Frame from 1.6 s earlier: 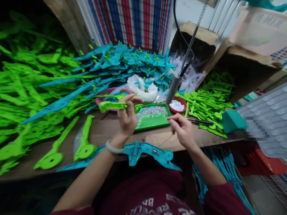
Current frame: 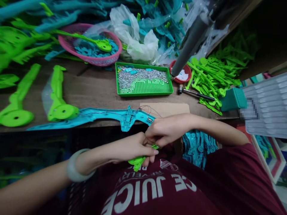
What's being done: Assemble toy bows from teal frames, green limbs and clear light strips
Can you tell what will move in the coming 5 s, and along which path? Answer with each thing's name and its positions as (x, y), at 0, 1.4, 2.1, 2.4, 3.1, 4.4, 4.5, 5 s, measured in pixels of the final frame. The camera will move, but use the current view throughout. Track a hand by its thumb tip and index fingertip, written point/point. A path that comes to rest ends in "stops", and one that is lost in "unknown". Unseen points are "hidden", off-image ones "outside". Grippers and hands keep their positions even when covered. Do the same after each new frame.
green limb half with open inner side: (143, 158) (164, 110) (153, 118) (155, 111) (159, 106) (230, 91) (201, 107) (176, 113)
right hand: (157, 145)/(156, 148) (157, 125)/(148, 126) (163, 108)/(163, 114) (161, 111)/(157, 114) (162, 108)/(160, 109) (235, 98)/(239, 95) (213, 103)/(214, 103) (185, 105)/(187, 107)

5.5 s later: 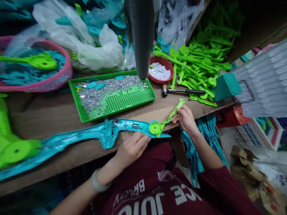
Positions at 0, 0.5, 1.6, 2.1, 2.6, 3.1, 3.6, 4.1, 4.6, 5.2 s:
green limb half with open inner side: (167, 121) (165, 115) (161, 118) (157, 121) (157, 120) (162, 115) stops
teal bow frame with wires: (108, 133) (108, 133) (108, 133) (108, 133) (108, 133) (108, 133) (103, 143) (104, 140) (105, 136) (105, 130)
left hand: (148, 141)/(150, 141) (151, 134)/(153, 138) (150, 134)/(152, 139) (148, 129)/(148, 131) (143, 125)/(142, 129) (140, 125)/(140, 128) (139, 125)/(135, 130) (135, 121)/(133, 129) unknown
right hand: (175, 108)/(178, 108) (172, 103)/(176, 101) (159, 120)/(164, 121) (159, 118)/(157, 121) (158, 119)/(157, 121) (152, 131)/(151, 130) (155, 131)/(149, 130) (154, 132)/(149, 130) (152, 131)/(143, 127) (150, 132)/(147, 129)

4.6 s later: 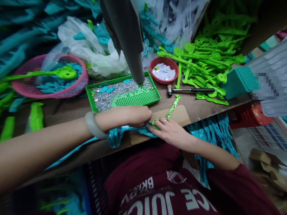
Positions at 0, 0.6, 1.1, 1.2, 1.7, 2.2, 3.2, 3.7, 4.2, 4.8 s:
clear light strip: hidden hidden hidden hidden (212, 54) (183, 107) (168, 111) (174, 107) stops
green limb cover half: hidden hidden hidden hidden hidden hidden hidden (212, 59) (248, 16) (173, 113)
right hand: (158, 131)/(149, 127) (155, 132)/(153, 129) (170, 33)/(169, 39) (168, 29)/(171, 38) (199, 78)/(194, 76) (177, 111)/(178, 111) (173, 109)/(173, 101) (198, 68)/(191, 68) (245, 10)/(235, 9) (167, 136)/(164, 119)

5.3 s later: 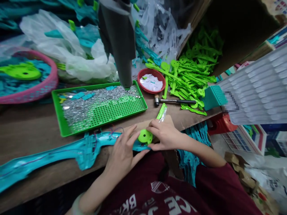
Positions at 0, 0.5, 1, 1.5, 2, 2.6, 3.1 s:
clear light strip: (163, 116) (163, 116) (159, 130) (161, 129) (159, 128) (157, 133) (147, 128)
left hand: (145, 147)/(140, 132) (145, 147)/(143, 136) (143, 150)/(144, 144) (153, 136)/(150, 135) (152, 136)/(150, 136) (141, 145)/(140, 138) (140, 146)/(142, 136)
right hand: (147, 147)/(146, 132) (146, 147)/(146, 134) (165, 112)/(165, 110) (166, 113)/(165, 114) (168, 106)/(165, 112) (155, 128)/(158, 131) unknown

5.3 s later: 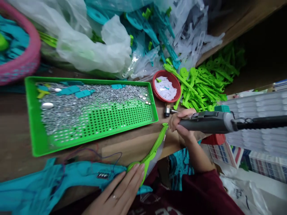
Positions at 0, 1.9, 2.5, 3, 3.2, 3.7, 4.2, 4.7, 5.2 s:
teal bow frame with wires: (52, 184) (52, 184) (52, 184) (52, 184) (52, 184) (52, 184) (67, 188) outside (81, 180)
grey electric screwdriver: (207, 122) hidden (170, 84) hidden hidden hidden hidden hidden hidden
left hand: (131, 200)/(144, 175) (135, 181)/(148, 163) (135, 177)/(146, 161) (135, 179)/(145, 162) (137, 178)/(147, 163) (146, 176)/(149, 163) (63, 180)/(73, 163) (53, 207)/(72, 176) (78, 188)/(106, 185)
right hand: (177, 127)/(183, 118) (163, 111)/(168, 96) (144, 86)/(154, 78) outside/(162, 190) outside/(145, 194) (169, 157)/(169, 134) (90, 164)/(86, 163) (64, 213)/(63, 195) outside

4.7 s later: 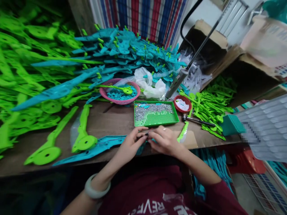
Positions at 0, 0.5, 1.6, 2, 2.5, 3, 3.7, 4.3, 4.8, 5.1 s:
teal bow frame with wires: (140, 145) (146, 141) (143, 137) stops
left hand: (146, 135)/(149, 130) (148, 140)/(157, 142) (144, 143)/(146, 140) (144, 145)/(148, 140) stops
right hand: (150, 138)/(148, 134) (141, 163)/(136, 159) (151, 134)/(149, 137) (148, 133)/(147, 136) (149, 134)/(148, 138) (149, 133)/(147, 137) (148, 135)/(147, 138) (150, 136)/(148, 140) (148, 136)/(148, 140) (151, 142)/(146, 141)

